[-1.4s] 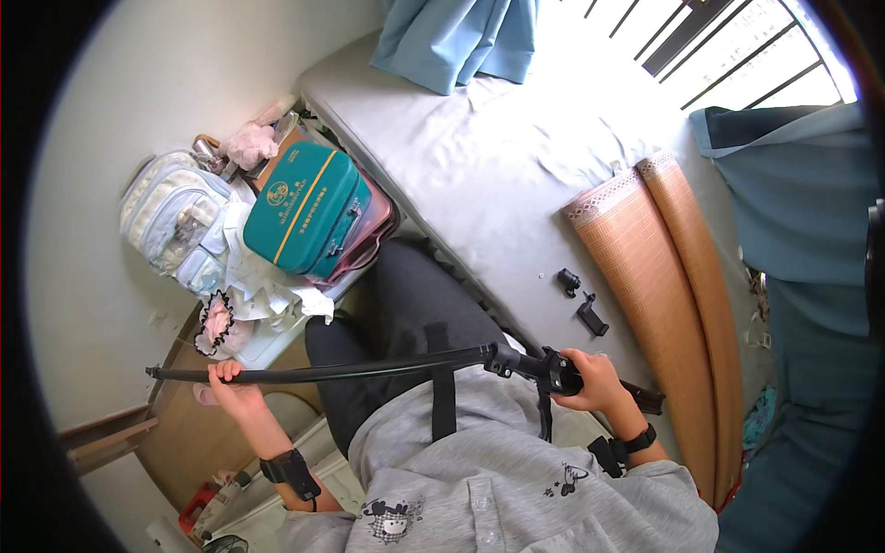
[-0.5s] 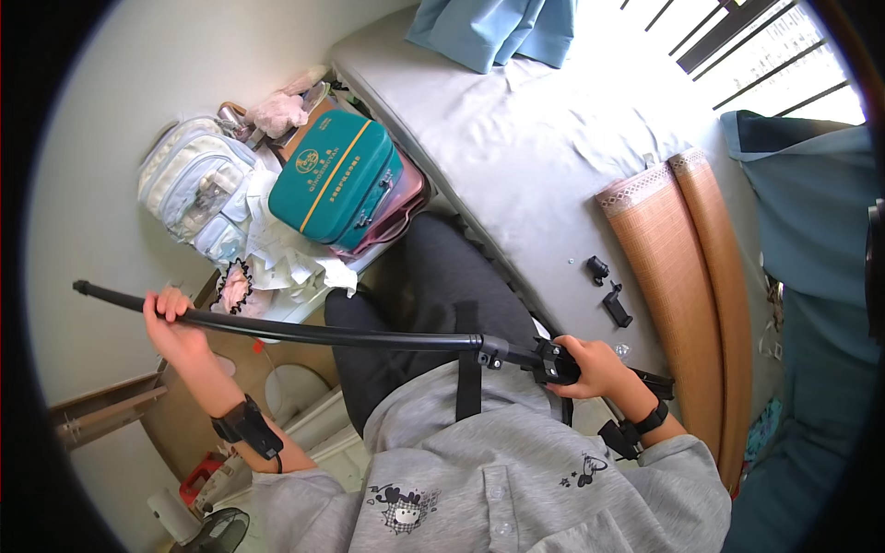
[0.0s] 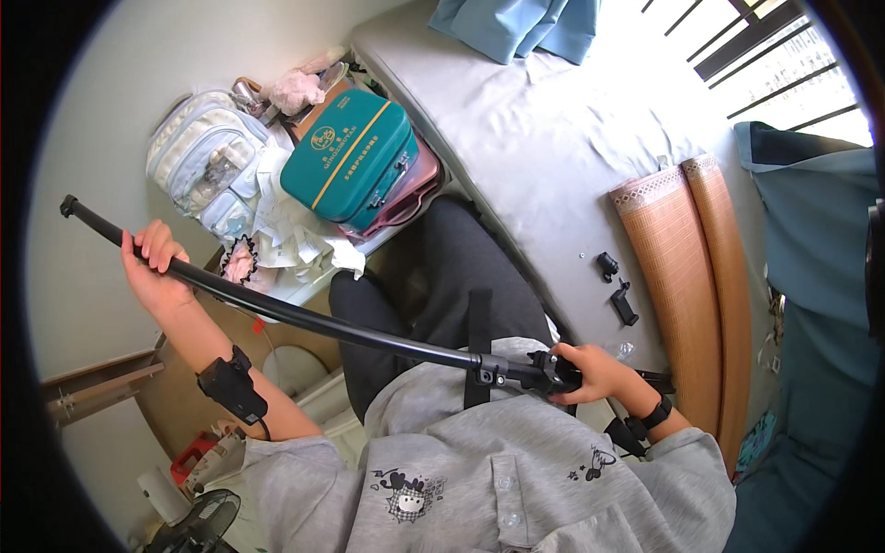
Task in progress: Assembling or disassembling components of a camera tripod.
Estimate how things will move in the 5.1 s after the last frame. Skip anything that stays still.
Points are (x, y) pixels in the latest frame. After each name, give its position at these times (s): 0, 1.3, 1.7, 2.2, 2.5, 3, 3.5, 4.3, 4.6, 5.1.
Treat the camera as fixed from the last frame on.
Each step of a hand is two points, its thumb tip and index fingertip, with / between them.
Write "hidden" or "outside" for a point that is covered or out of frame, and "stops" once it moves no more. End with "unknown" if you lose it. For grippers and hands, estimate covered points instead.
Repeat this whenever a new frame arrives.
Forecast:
black folding tripod: (408, 347) (396, 365) (394, 368) (394, 369) (394, 367) (395, 367) (394, 369) (380, 371) (375, 371) (380, 364)
left hand: (125, 231)/(137, 244) (140, 232)/(150, 246) (132, 252)/(143, 263) (132, 258)/(143, 270) (133, 259)/(144, 272) (137, 268)/(148, 280) (133, 265)/(144, 279) (106, 260)/(119, 274) (108, 282)/(123, 293) (132, 256)/(147, 268)

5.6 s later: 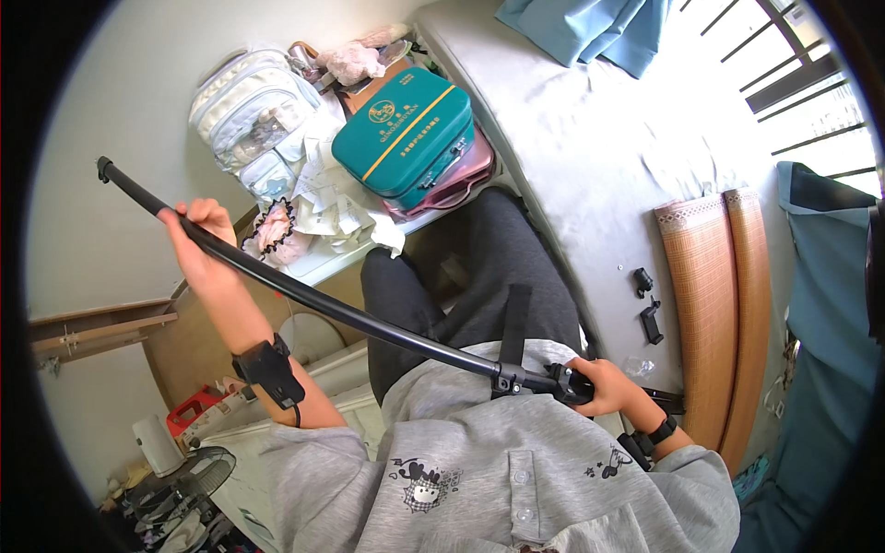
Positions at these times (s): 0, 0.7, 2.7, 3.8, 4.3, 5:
black folding tripod: (422, 344) (426, 349) (461, 346) (460, 336) (483, 304) (502, 310)
left hand: (161, 211)/(186, 207) (156, 220)/(177, 233) (294, 238)/(310, 273) (248, 199)/(269, 214) (531, 360)/(545, 329) (518, 334)/(538, 321)
right hand: (571, 408)/(570, 376) (570, 408)/(567, 376) (563, 401)/(562, 370) (569, 405)/(557, 372) (563, 397)/(561, 356) (652, 317)/(651, 303)

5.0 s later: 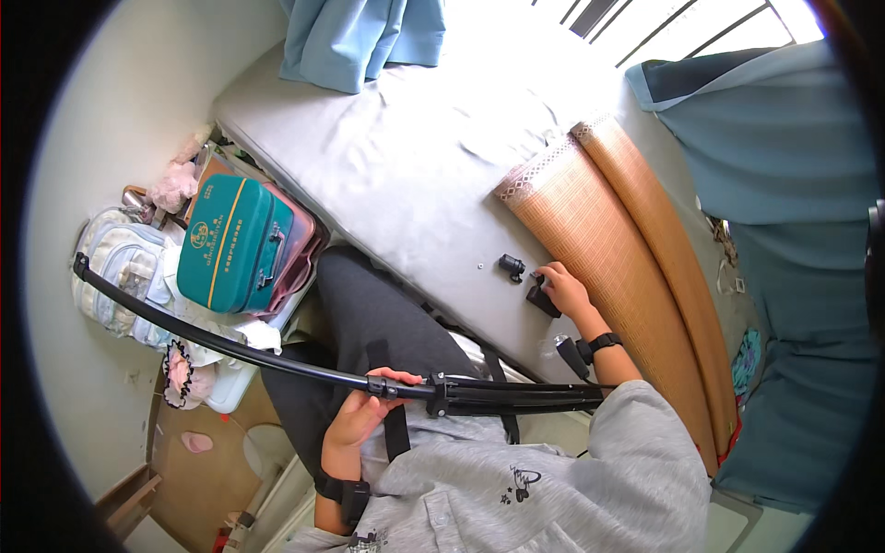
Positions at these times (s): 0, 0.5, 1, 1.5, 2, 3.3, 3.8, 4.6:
black knob screw: (538, 276) (532, 273) (526, 270) (486, 286) (388, 369) hidden (495, 285) (495, 285)
black knob screw: (516, 278) (516, 278) (516, 278) (516, 278) (516, 278) (487, 279) (395, 372) (396, 373)
left hand: (375, 399)/(397, 373) (383, 398)/(397, 370) (396, 399)/(402, 368) (396, 397)/(406, 370) (390, 393)/(405, 365) (395, 391)/(398, 369) (394, 398)/(397, 369) (401, 398)/(401, 372)
right hand: (548, 288)/(539, 276) (516, 270)/(511, 279) (541, 261)/(536, 263) (492, 285)/(486, 284) (414, 369)/(392, 358) (493, 275)/(491, 274) (408, 373)/(391, 359) (404, 377)/(391, 367)

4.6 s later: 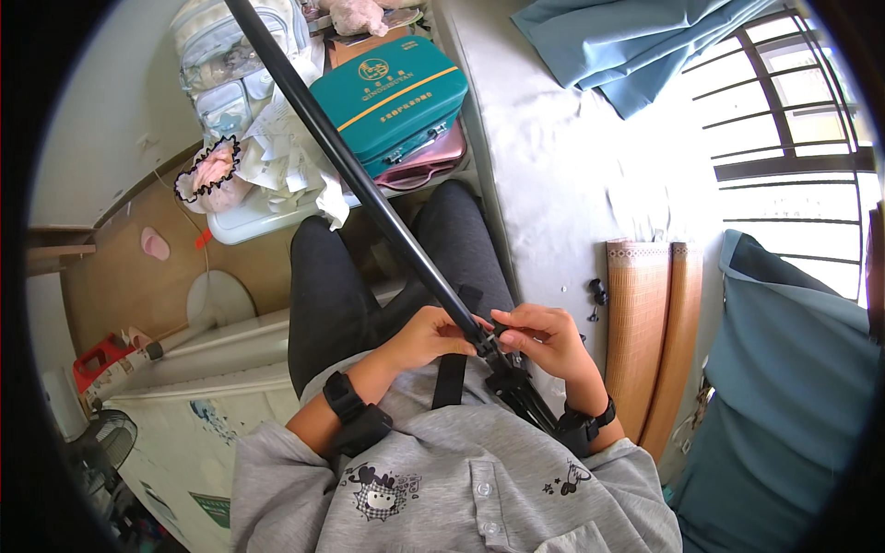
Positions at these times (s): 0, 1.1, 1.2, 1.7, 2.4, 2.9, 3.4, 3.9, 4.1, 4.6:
black folding tripod: (444, 293) (446, 281) stops
right hand: (504, 337)/(497, 321) (505, 339)/(499, 327) (502, 334)/(498, 323) (507, 335)/(501, 318) (510, 323)/(495, 301) (503, 317)/(494, 310) (515, 322)/(504, 311) (505, 315)/(498, 308) (513, 322)/(505, 317) (498, 317)/(494, 317)

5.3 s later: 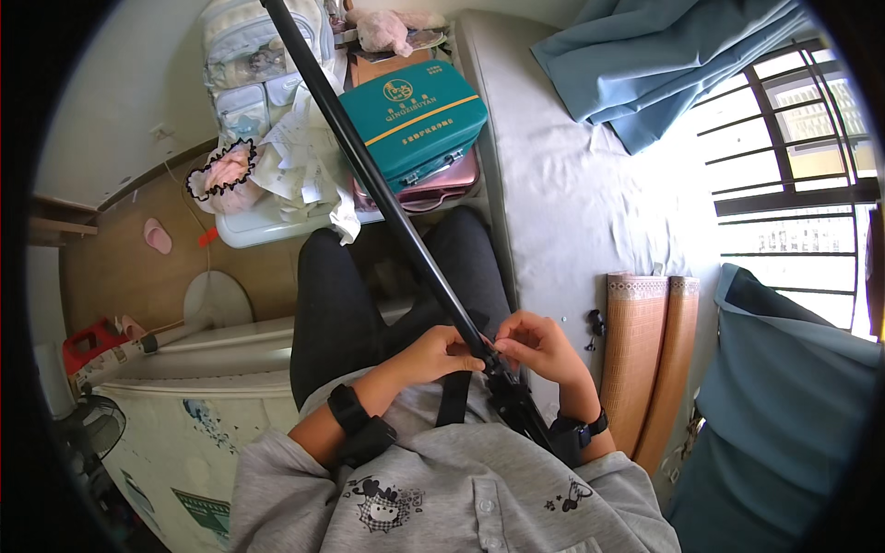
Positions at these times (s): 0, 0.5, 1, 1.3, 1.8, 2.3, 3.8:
right hand: (501, 347)/(491, 335) (505, 347)/(491, 331) (517, 357)/(509, 353) (506, 346)/(506, 339) (509, 346)/(502, 338) (508, 353)/(495, 333) (502, 349)/(498, 342)

